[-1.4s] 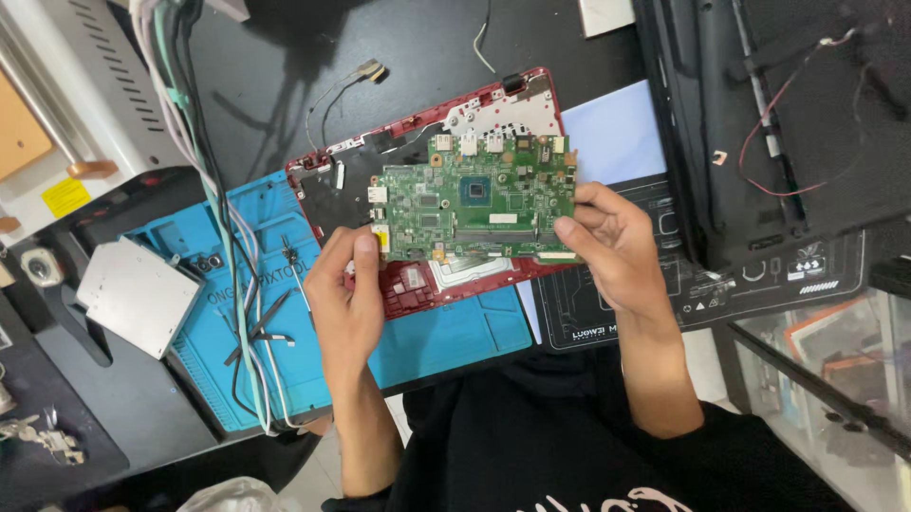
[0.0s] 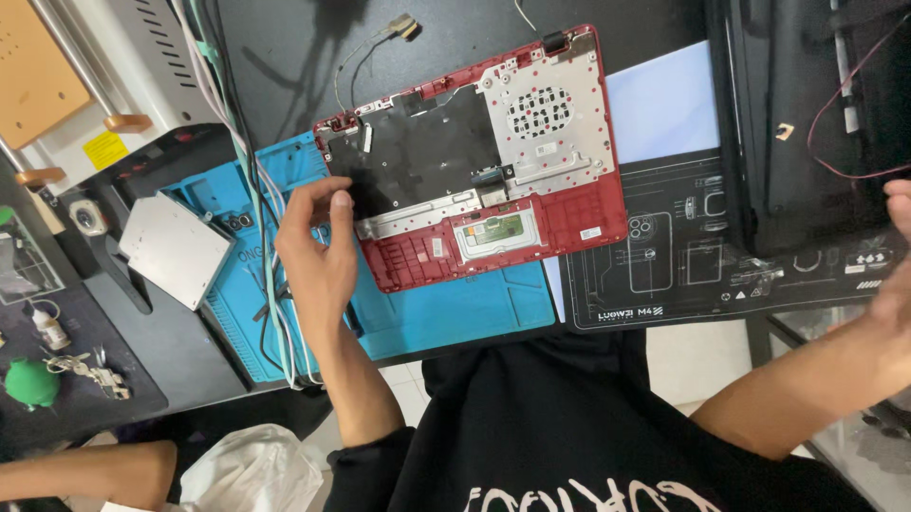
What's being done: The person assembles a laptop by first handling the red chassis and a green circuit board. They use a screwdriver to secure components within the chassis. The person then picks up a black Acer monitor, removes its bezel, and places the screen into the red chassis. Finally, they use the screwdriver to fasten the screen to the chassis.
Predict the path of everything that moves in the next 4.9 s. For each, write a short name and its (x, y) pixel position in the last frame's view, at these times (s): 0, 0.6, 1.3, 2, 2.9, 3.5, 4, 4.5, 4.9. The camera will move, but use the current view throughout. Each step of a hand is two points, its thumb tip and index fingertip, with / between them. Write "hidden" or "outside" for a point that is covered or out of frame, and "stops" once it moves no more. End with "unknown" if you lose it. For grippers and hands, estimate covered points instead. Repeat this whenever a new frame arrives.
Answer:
red laptop chassis: (473, 159) (473, 159) (445, 173) (464, 169) (440, 127) (444, 132) (459, 133) stops
black-handled screwdriver: (353, 320) (353, 320) (353, 320) (353, 320) hidden hidden (312, 291) (342, 347) (334, 358)
silver touchpad with green circuit board: (497, 233) (497, 233) (477, 238) (492, 237) (470, 201) (453, 206) (464, 208) stops
left hand: (342, 194)/(344, 183) (331, 214)/(321, 193) (336, 227)/(313, 197) (350, 228)/(329, 200) (320, 189)/(303, 160) (306, 190)/(294, 160) (338, 304)/(318, 309) (346, 373)/(338, 364) (330, 381)/(324, 371)
right hand: outside/(906, 212) outside/(910, 208) (589, 169)/(618, 100) (620, 155)/(642, 92) (610, 109)/(630, 50) (604, 109)/(623, 55) (567, 136)/(579, 100) (575, 130)/(582, 100) (576, 127)/(582, 97)

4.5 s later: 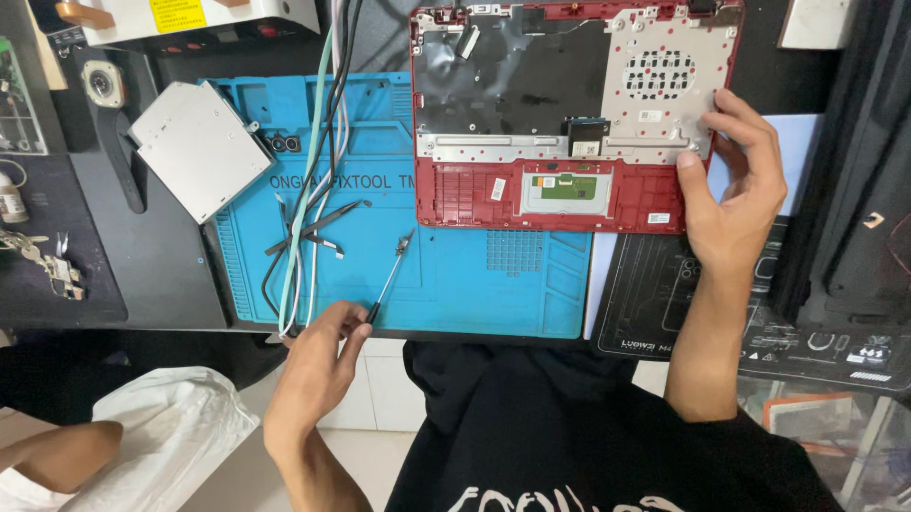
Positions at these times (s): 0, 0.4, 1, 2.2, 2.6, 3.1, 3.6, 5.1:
red laptop chassis: (569, 119) (569, 119) (562, 118) (567, 99) (567, 99) (567, 99) (567, 99) (560, 108)
black-handled screwdriver: (380, 299) (370, 307) (341, 175) (505, 191) (485, 193) (486, 201) (485, 199) (386, 120)
silver touchpad with green circuit board: (565, 192) (566, 191) (571, 190) (584, 166) stops
left hand: (368, 328)/(361, 316) (351, 331)/(345, 320) (327, 204)/(321, 196) (460, 208)/(462, 190) (442, 204)/(446, 191) (444, 205)/(448, 200) (446, 204)/(445, 202) (368, 144)/(391, 164)
right hand: (684, 153)/(704, 127) (687, 151)/(706, 124) (695, 149)/(715, 116) (589, 191)/(577, 170) (576, 192)/(584, 167) (549, 207)/(549, 158) (551, 202)/(560, 147) (588, 178)/(589, 160)

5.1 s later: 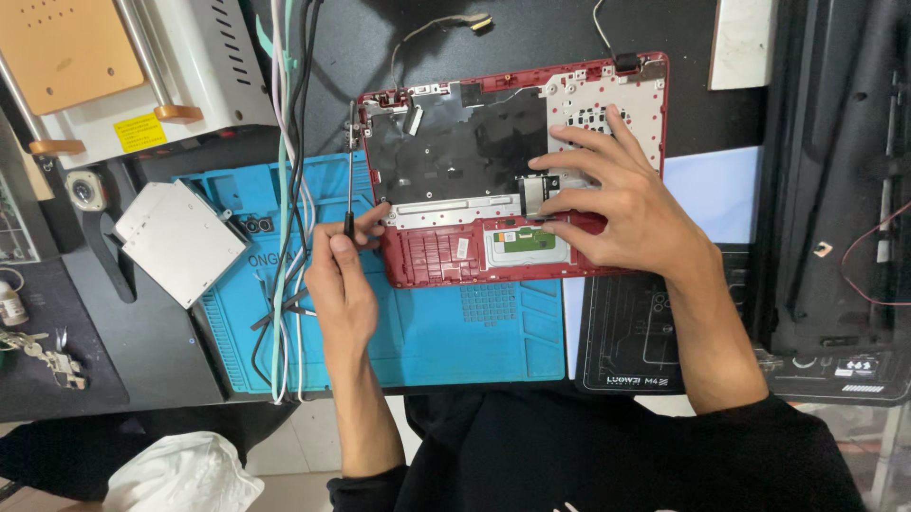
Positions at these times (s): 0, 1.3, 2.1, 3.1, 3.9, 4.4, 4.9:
black-handled screwdriver: (350, 208) (314, 214) (359, 264) (356, 268) (377, 309) stops
silver touchpad with green circuit board: (527, 245) (527, 245) (527, 245) (527, 245) (511, 257) (513, 254) (509, 249)
left hand: (337, 228)/(362, 239) (268, 223)/(260, 227) (307, 260)/(296, 261) (328, 282)/(321, 280) (460, 290)/(444, 267) (461, 287)/(457, 273) (445, 285)/(442, 269)
right hand: (551, 233)/(548, 218) (545, 212)/(549, 200) (552, 231)/(547, 181) (546, 291)/(559, 239) (530, 295)/(530, 258) (535, 294)/(534, 251) (541, 290)/(530, 250)

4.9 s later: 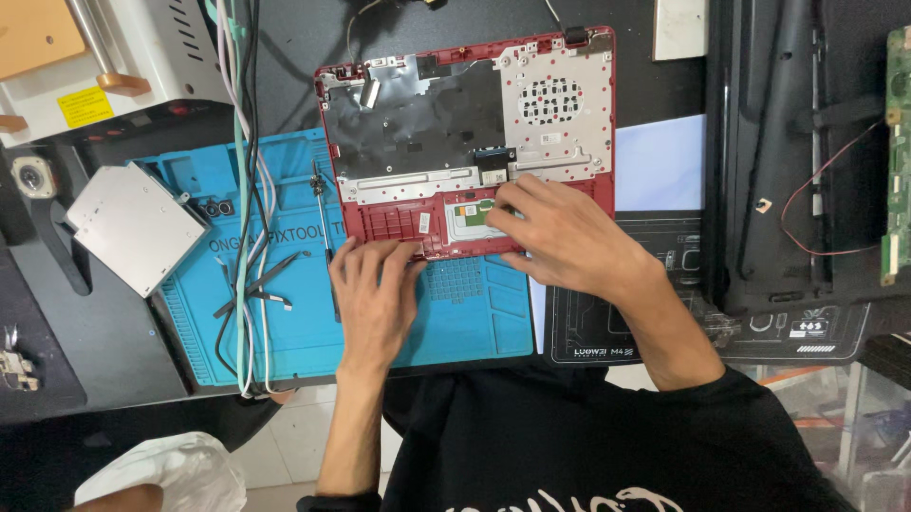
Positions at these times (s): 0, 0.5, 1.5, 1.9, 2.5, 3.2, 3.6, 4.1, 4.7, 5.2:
red laptop chassis: (468, 144) (480, 144) (474, 154) (477, 156) (476, 150) (481, 139) (481, 139) (481, 139) (485, 155) (503, 199)
silver touchpad with green circuit board: (475, 218) (494, 219) (494, 219) (493, 220) (499, 287) (831, 192) outside outside hidden hidden
left hand: (417, 263)/(413, 246) (368, 253)/(349, 232) (327, 264)/(361, 226) (349, 278)/(390, 236) (401, 288)/(424, 261) (431, 286)/(439, 271) (434, 274)/(442, 259) (395, 244)/(372, 215) (380, 253)/(356, 230) (370, 278)/(354, 260)
right hand: (511, 262)/(498, 220) (608, 168)/(633, 135) (646, 213)/(602, 173) (652, 232)/(585, 185) (526, 307)/(523, 250) (842, 243)/(873, 195) outside (866, 211)/outside (608, 216)/(649, 161) (606, 255)/(631, 208)

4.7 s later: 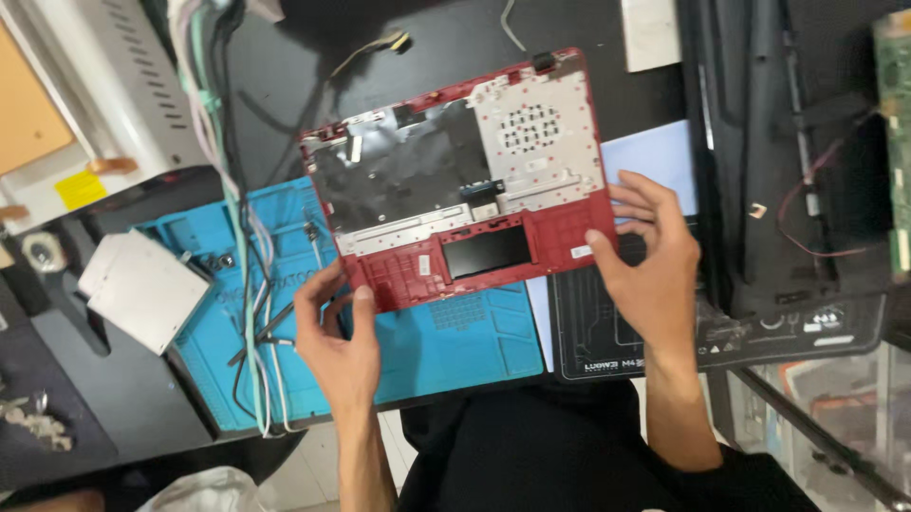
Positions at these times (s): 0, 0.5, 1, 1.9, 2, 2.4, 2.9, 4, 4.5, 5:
red laptop chassis: (460, 182) (477, 226) stops
black-handled screwdriver: (319, 256) (319, 256) (316, 297) (260, 217) (262, 216) (265, 218) (275, 206) hidden hidden hidden
left hand: (363, 292)/(337, 271) (356, 317)/(339, 301) (316, 329)/(305, 328) (212, 243)/(199, 241) (210, 245)/(200, 239) (205, 253)/(207, 243) (214, 251)/(231, 223) (259, 218)/(261, 194) (250, 213)/(240, 197) (263, 207)/(247, 197)
right hand: (589, 234)/(624, 177) (591, 272)/(612, 224) (439, 234)/(431, 182) (361, 196)/(351, 173) stops

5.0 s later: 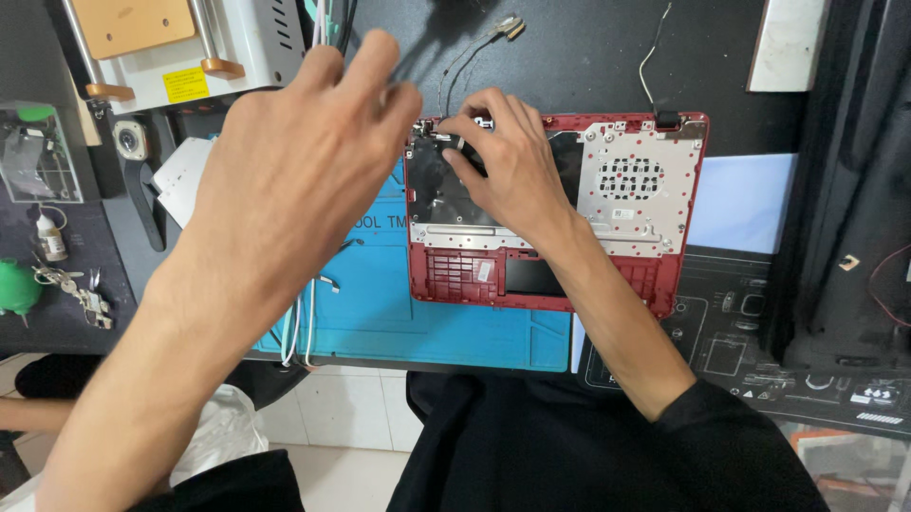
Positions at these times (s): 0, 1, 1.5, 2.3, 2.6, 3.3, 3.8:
black-handled screwdriver: hidden (401, 135) (353, 146) (360, 168) (345, 157) (351, 149) (355, 146)
left hand: (370, 136)/(360, 121) (373, 152)/(359, 122) (332, 158)/(292, 160) (339, 180)/(302, 180) (330, 170)/(292, 174) (332, 159)/(299, 159) (336, 156)/(306, 151)
right hand: (449, 159)/(444, 130) (452, 156)/(449, 129) (445, 160)/(446, 129) (444, 155)/(436, 141) (444, 162)/(429, 115) (447, 159)/(439, 119) (448, 159)/(440, 119)

